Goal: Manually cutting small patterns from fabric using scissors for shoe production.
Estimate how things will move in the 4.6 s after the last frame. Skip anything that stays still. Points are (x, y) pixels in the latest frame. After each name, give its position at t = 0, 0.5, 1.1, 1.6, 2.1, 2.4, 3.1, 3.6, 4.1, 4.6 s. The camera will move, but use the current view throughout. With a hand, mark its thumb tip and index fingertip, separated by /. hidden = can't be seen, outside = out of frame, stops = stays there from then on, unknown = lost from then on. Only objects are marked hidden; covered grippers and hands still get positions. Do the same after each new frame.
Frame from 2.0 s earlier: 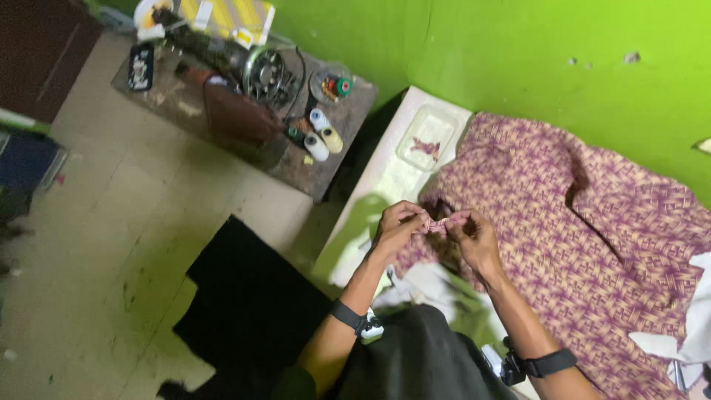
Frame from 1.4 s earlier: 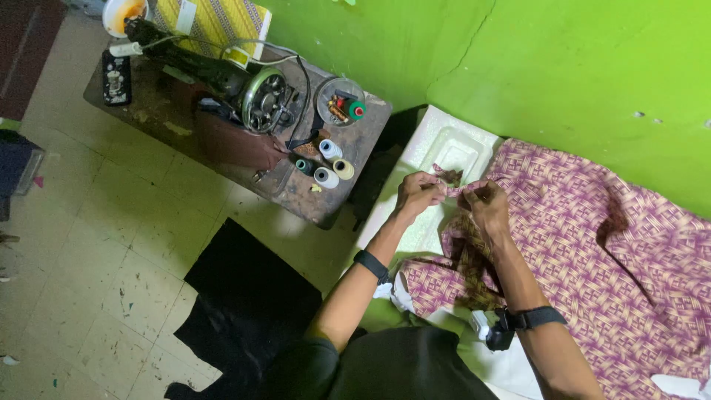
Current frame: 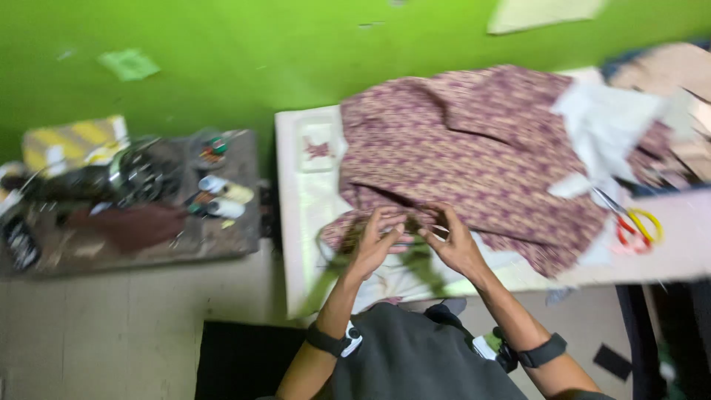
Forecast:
large purple patterned fabric sheet: (461, 161) (461, 161) (461, 161) (486, 157) (497, 161) (509, 163) (515, 164) (514, 157) (521, 165) (569, 168)
pink paper pattern template: (622, 246) (622, 246) (622, 246) (622, 246) (622, 246) (622, 246) (622, 246) (622, 246) (633, 261) (610, 260)
left hand: (399, 227)/(396, 210) (462, 228)/(456, 214) (512, 219)/(509, 209) (520, 258)/(519, 244) (523, 251)/(522, 241) (536, 232)/(528, 236) (538, 241)/(537, 235) (539, 250)/(544, 232) (542, 231)/(549, 222) (573, 245)/(578, 240)
right hand: (421, 231)/(428, 205) (497, 244)/(505, 218) (557, 247)/(567, 229) (579, 238)/(579, 227) (551, 235)/(560, 224) (569, 234)/(570, 230) (582, 269)/(580, 265) (560, 289)/(567, 284) (618, 253)/(624, 244) (595, 250)/(597, 237)

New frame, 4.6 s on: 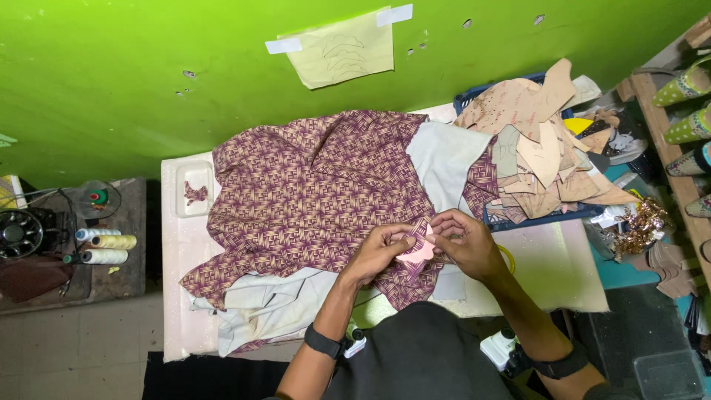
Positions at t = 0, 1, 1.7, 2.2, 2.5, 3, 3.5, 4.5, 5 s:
pink paper pattern template: (420, 252) (420, 254) (419, 252) (421, 241) (421, 238) (422, 235) stops
left hand: (413, 242)/(421, 234) (405, 242)/(415, 237) (410, 253)/(417, 234) (413, 246)/(413, 228) (411, 241)/(406, 227) (409, 233)/(403, 233) (407, 231)/(406, 224) (406, 228)/(402, 216) (404, 227)/(400, 212)
right hand: (429, 240)/(431, 226) (428, 241)/(430, 228) (428, 241)/(432, 213) (434, 235)/(436, 222) (437, 233)/(438, 221) (439, 230)/(440, 219) (438, 231)/(439, 218) (429, 242)/(431, 225) (439, 230)/(442, 206)

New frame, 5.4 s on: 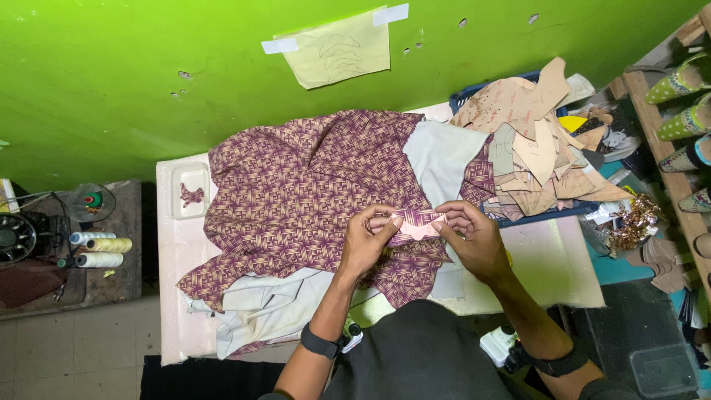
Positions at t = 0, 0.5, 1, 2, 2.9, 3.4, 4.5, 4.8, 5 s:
large purple patterned fabric sheet: (323, 193) (323, 193) (322, 194) (322, 194) (327, 195) (316, 207) (311, 213) stops
pink paper pattern template: (418, 230) (417, 230) (417, 228) (422, 242) (415, 229) (411, 224) (402, 214) stops
scissors with red and yellow handles: (507, 257) (507, 257) (507, 257) (507, 257) (471, 244) (467, 247) (441, 256) stops
left hand: (399, 221)/(398, 212) (404, 229)/(401, 216) (412, 233)/(408, 219) (422, 252)/(420, 226) (411, 236)/(414, 218) (408, 234)/(408, 216) (397, 215)/(376, 199) stops
right hand: (436, 226)/(436, 212) (436, 226)/(440, 208) (437, 224)/(438, 214) (428, 236)/(440, 214) (483, 258)/(486, 246) (481, 268)/(488, 250) (444, 284)/(434, 268) (439, 283)/(432, 267) (433, 280)/(431, 270)

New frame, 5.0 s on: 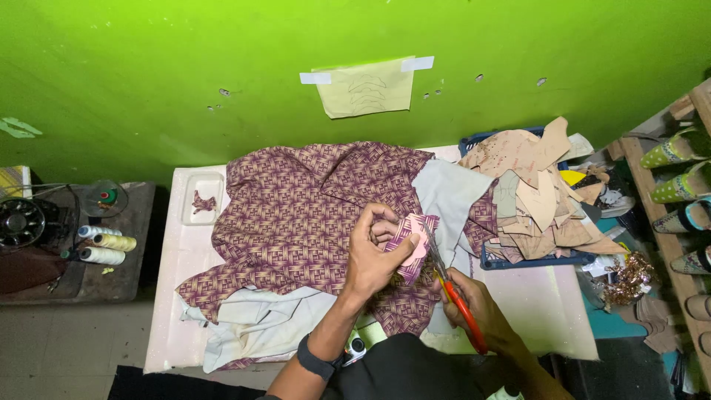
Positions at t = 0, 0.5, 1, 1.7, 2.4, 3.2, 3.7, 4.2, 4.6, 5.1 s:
pink paper pattern template: (419, 237) (419, 239) (419, 246) (414, 259) (413, 258) (415, 264) (416, 261) (424, 258) stops
left hand: (416, 238)/(397, 219) (418, 237)/(398, 220) (419, 243)/(399, 218) (417, 250)/(399, 211) (418, 245)/(411, 229) (421, 250)/(417, 242) (421, 246)/(420, 240) (427, 246)/(427, 237) stops
right hand: (438, 303)/(437, 293) (445, 301)/(440, 299) (447, 310)/(458, 307) (466, 322)/(463, 314) (451, 322)/(461, 303) (457, 323)/(460, 304) (453, 319)/(460, 302) (450, 317)/(456, 300) stops

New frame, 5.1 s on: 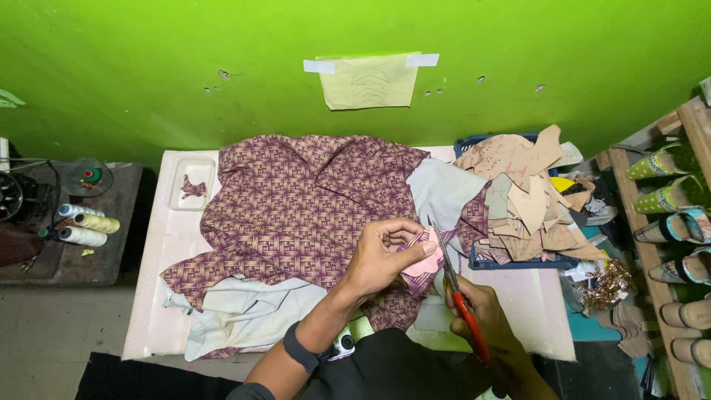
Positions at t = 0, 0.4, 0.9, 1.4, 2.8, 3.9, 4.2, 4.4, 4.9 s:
large purple patterned fabric sheet: (321, 211) (321, 211) (321, 212) (321, 212) (320, 214) (326, 211) (328, 213) (328, 217) (338, 226)
pink paper pattern template: (428, 261) (426, 261) (425, 263) (423, 265) (420, 268) (428, 271) (427, 280) (428, 276) (443, 232)
scissors with red and yellow handles: (453, 284) (454, 285) (456, 286) (454, 286) (451, 286) (478, 250) (461, 256) (466, 252) (528, 251)
left hand: (431, 248)/(431, 239) (430, 248)/(430, 239) (430, 250)/(430, 240) (431, 253)/(429, 244) (428, 259)/(428, 250) (425, 280)/(430, 238) (424, 289)/(434, 240) (429, 279)/(436, 232) (444, 286)/(448, 271)
right hand: (449, 319)/(456, 306) (454, 317)/(457, 308) (449, 318)/(462, 310) (455, 317)/(459, 309) (446, 323)/(453, 309) (439, 273)/(456, 268) (434, 284)/(451, 277) (438, 277)/(447, 272) (475, 259)/(492, 260)

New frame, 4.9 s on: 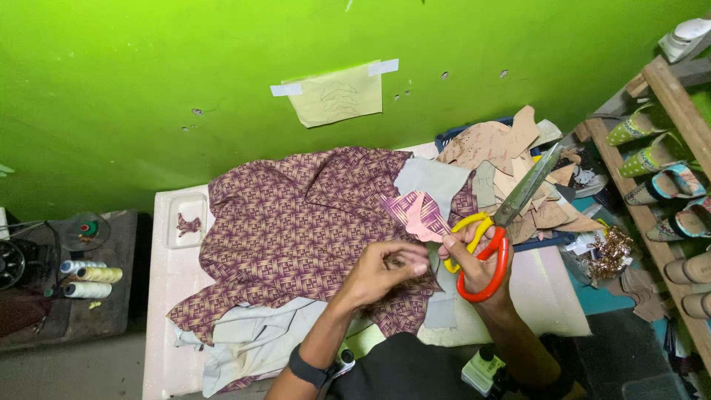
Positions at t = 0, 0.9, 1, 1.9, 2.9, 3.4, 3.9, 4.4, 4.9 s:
large purple patterned fabric sheet: (314, 231) (349, 233) (351, 238) (353, 246) (348, 233) (348, 232) (349, 233) (343, 234) (344, 235)
pink paper pattern template: (416, 220) (460, 223) (468, 231) (457, 204) (452, 196) (452, 195) (456, 199) (457, 198) (465, 200)
scissors with red and yellow handles: (498, 223) (540, 235) (548, 243) (524, 278) (497, 257) stops
left hand: (424, 271)/(426, 256) (464, 242)/(454, 228) (473, 253)/(464, 237) (470, 223)/(452, 215) (463, 215)/(446, 203) (461, 214)/(445, 203) (465, 219)/(452, 209) (464, 219)/(444, 198) (472, 224)/(452, 198)
right hand: (450, 240)/(466, 238) (491, 257)/(506, 254) (498, 265)/(514, 259) (528, 322)/(508, 295) (511, 298)/(493, 278) (511, 295)/(502, 278) (516, 300)/(503, 285) (503, 297)/(503, 287) (497, 291)/(500, 284)

